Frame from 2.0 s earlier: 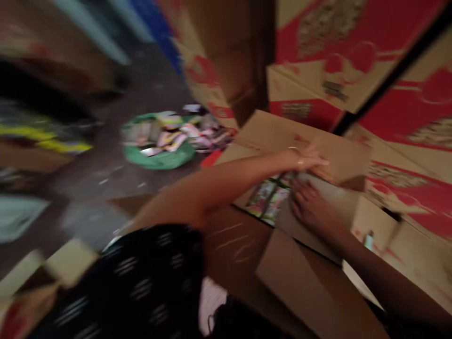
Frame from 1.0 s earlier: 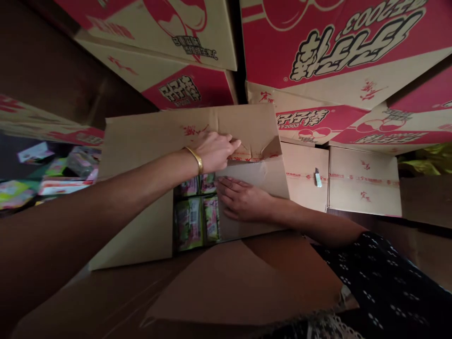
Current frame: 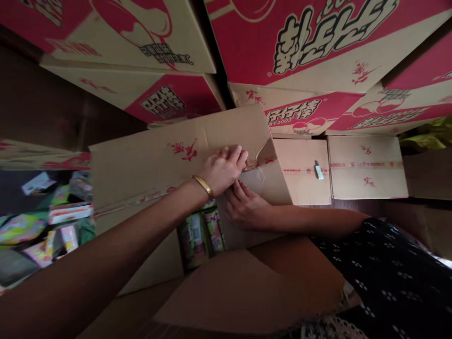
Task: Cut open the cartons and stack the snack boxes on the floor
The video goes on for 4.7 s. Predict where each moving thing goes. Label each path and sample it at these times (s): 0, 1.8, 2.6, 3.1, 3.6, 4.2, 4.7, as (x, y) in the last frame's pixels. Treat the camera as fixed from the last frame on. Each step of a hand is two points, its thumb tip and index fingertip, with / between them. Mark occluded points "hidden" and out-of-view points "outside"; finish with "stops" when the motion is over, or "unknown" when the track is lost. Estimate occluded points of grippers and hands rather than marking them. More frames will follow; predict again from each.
cardboard carton of green snack boxes: (194, 207) (197, 194) (195, 208) (197, 206) (219, 209) (219, 207) (209, 210)
left hand: (234, 166)/(245, 155) (227, 160)/(247, 155) (229, 159)/(241, 153) (227, 158)/(240, 156) (233, 162)/(241, 167) (224, 161)/(243, 151) unknown
right hand: (226, 208)/(223, 194) (230, 205)/(225, 194) (237, 165)/(249, 159) (240, 162)/(246, 149) (245, 159)/(247, 153) (229, 162)/(222, 148) (220, 186)/(224, 173)

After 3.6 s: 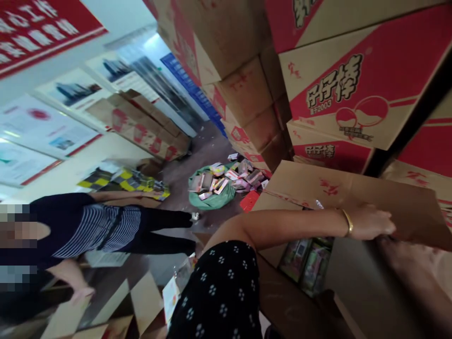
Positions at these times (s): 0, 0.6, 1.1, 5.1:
cardboard carton of green snack boxes: (328, 250) (331, 249) (318, 243) (303, 222)
left hand: (381, 228)/(381, 236) (372, 221)/(393, 224) unknown
right hand: (385, 231)/(382, 224) (372, 224)/(365, 206) (343, 233)/(348, 224) (238, 251)/(240, 239)

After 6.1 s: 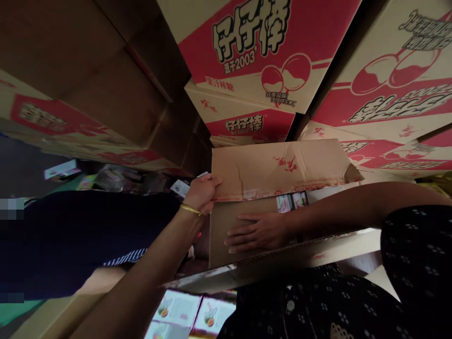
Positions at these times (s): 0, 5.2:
cardboard carton of green snack boxes: (286, 207) (321, 193)
left hand: (222, 181)/(225, 177) (146, 276)/(131, 272)
right hand: (253, 252)/(232, 252) (414, 178)/(402, 158)

